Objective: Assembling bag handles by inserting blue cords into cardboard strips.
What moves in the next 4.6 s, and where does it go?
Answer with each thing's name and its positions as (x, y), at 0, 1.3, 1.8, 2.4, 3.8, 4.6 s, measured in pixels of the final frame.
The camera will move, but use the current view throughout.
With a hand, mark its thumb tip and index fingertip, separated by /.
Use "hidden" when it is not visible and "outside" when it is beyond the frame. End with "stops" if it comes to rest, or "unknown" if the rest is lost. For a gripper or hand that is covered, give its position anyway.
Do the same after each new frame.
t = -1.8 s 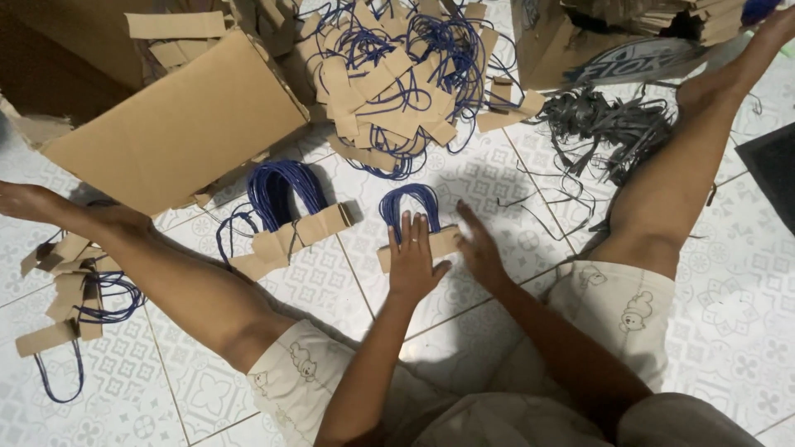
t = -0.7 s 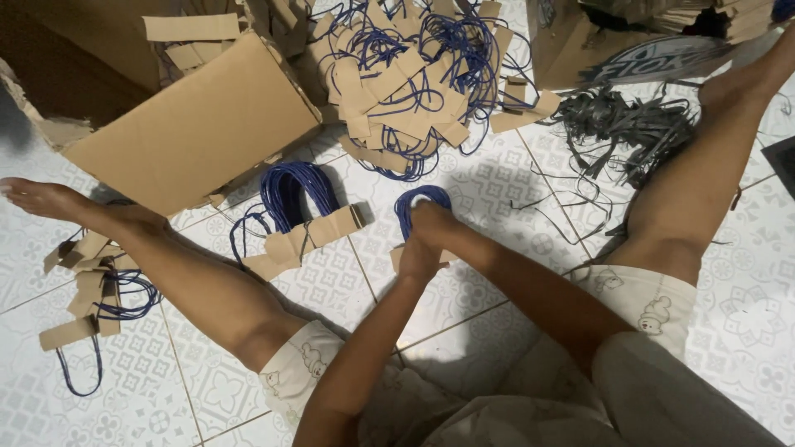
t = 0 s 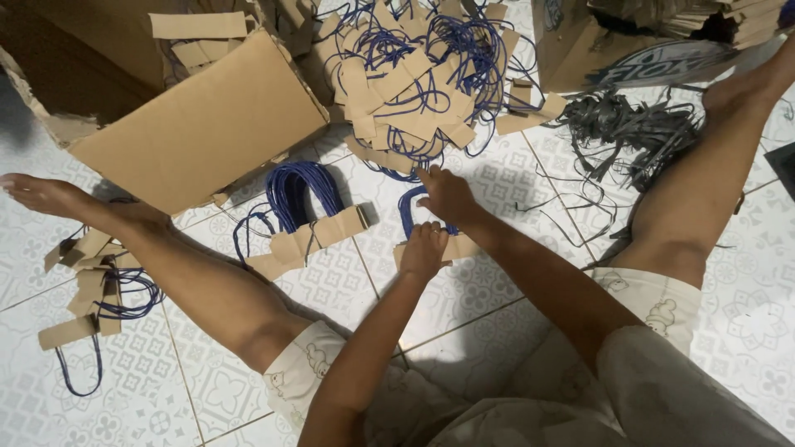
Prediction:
left hand: (447, 263)/(439, 232) (448, 264)/(438, 232) (449, 264)/(438, 233) (441, 277)/(405, 217) (409, 209)/(397, 191) (403, 214)/(409, 190)
right hand: (421, 203)/(420, 173) (428, 189)/(433, 192) (442, 204)/(451, 206) (474, 212)/(483, 204) (418, 180)/(422, 174) (404, 178)/(401, 156)

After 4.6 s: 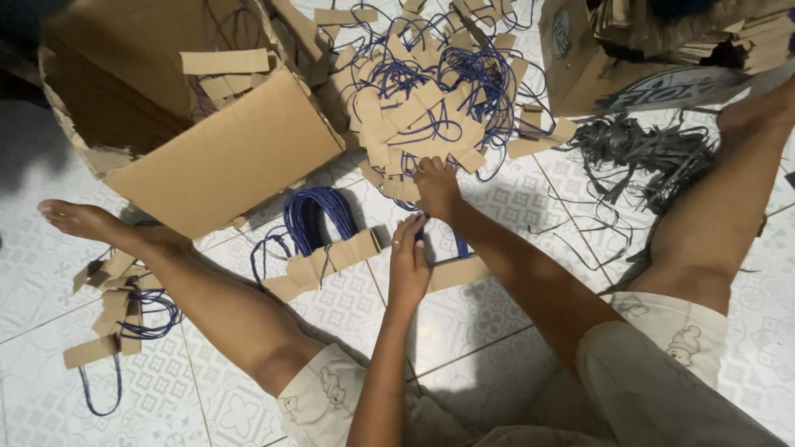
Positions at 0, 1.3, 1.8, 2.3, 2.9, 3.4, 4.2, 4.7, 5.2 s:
small stack of blue cord handles: (447, 258) (445, 263) (450, 257) (463, 267) (456, 264) stops
bunch of blue cord handles with cardboard strips: (416, 168) (417, 173) (435, 125) (579, 116) (508, 244) (500, 253) (464, 279) (468, 275) (443, 276)
single blue cord handle with cardboard strip: hidden hidden hidden hidden hidden (572, 235) (596, 240) (569, 277) (587, 302)
left hand: (421, 241)/(426, 217) (467, 296)/(453, 257) (466, 292)/(458, 254) (496, 277)/(471, 242) (511, 262)/(480, 231) (503, 265)/(479, 244) (461, 261)/(430, 263) (444, 261)/(439, 259) (424, 268)/(415, 251)
right hand: (420, 202)/(418, 181) (405, 225)/(404, 196) (481, 108)/(471, 120) (633, 130)/(602, 125) (573, 232)/(567, 254) (569, 216)/(553, 242) (576, 226)/(570, 251) (536, 252)/(514, 249) (560, 241)/(565, 232)

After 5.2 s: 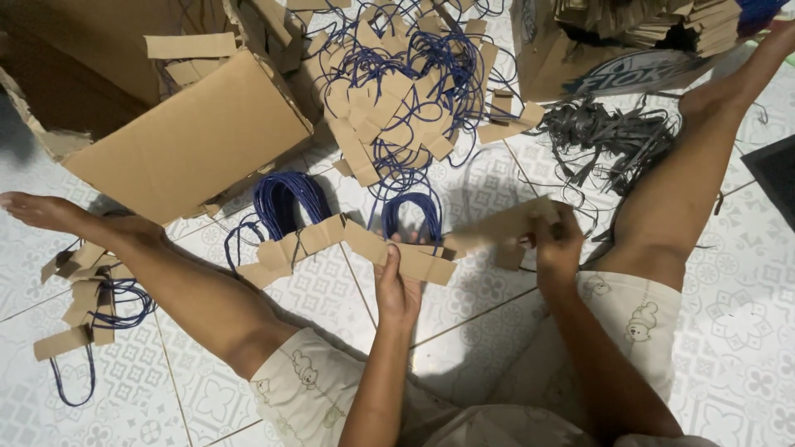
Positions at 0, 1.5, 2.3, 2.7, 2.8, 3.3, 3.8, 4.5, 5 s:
bunch of blue cord handles with cardboard strips: (410, 255) (416, 250) (437, 257) (430, 261) (430, 259) (448, 279) (432, 260) (425, 252) hidden
left hand: (391, 247)/(383, 231) (423, 246)/(425, 231) (415, 263)/(415, 258) (404, 258)/(406, 260) (403, 260)/(405, 261) (431, 289)/(428, 282) (412, 273)/(412, 265) (414, 260)/(388, 241) (438, 274)/(427, 238)
right hand: (520, 217)/(524, 209) (434, 260)/(437, 242) (462, 240)/(458, 230) (473, 206)/(474, 207) (456, 201)/(451, 197) (453, 214)/(454, 231) (445, 203)/(434, 213) (454, 261)/(449, 235) (459, 264)/(451, 238)

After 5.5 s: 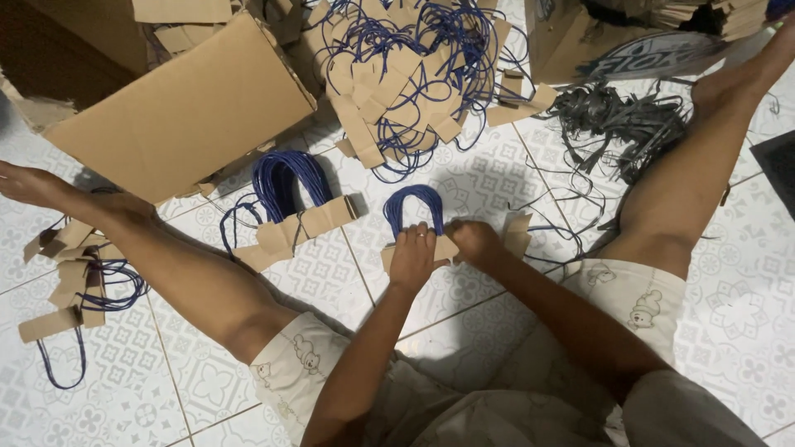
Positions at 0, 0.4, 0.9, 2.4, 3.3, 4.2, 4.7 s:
left hand: (448, 261)/(428, 230) (445, 258)/(427, 230) (433, 270)/(419, 216) (423, 264)/(371, 235) (426, 278)/(389, 221) (442, 259)/(425, 228) (437, 253)/(422, 241)
right hand: (456, 263)/(448, 231) (462, 245)/(457, 235) (451, 270)/(450, 213) (437, 246)/(466, 209) (459, 247)/(451, 229) (441, 256)/(448, 212) (404, 225)/(399, 222)

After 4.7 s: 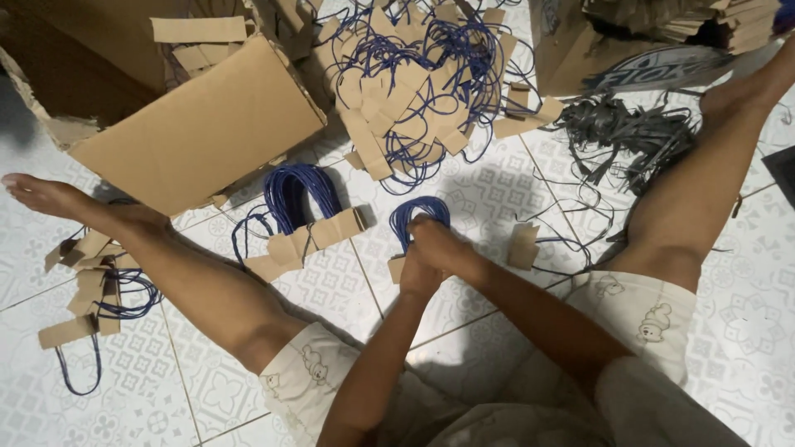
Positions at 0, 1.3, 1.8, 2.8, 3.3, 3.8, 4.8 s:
single blue cord handle with cardboard strip: (533, 248) (533, 248) (533, 248) (533, 248) (528, 250) (521, 253) (431, 254)
left hand: (447, 268)/(432, 255) (455, 272)/(436, 248) (458, 277)/(432, 231) (383, 264)/(367, 256) (406, 272)/(380, 253) (462, 301)/(481, 298) (408, 262)/(417, 262)
right hand: (414, 239)/(409, 236) (454, 271)/(460, 243) (466, 271)/(461, 247) (471, 241)/(473, 232) (508, 238)/(510, 224) (523, 238)/(527, 229) (483, 262)/(477, 261)

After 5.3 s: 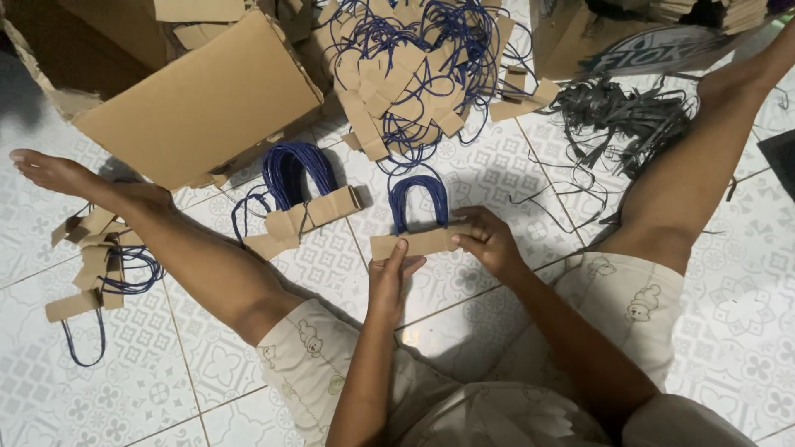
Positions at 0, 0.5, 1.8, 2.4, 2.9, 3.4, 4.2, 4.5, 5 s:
single blue cord handle with cardboard strip: (415, 237) (425, 247) (434, 263) (428, 248) (425, 241) hidden hidden hidden hidden
left hand: (401, 242)/(406, 240) (407, 252)/(411, 246) (419, 267)/(422, 261) (411, 253)/(409, 251) (413, 251)/(398, 238) (433, 253)/(426, 225) (442, 261)/(424, 220) (445, 255)/(428, 220) (448, 254)/(430, 220)
right hand: (454, 237)/(459, 218) (446, 244)/(448, 246) (473, 209)/(464, 209) (449, 256)/(454, 244) (451, 237)/(449, 230) (448, 254)/(443, 231) (443, 249)/(445, 226) (470, 232)/(469, 218) (443, 254)/(445, 214)

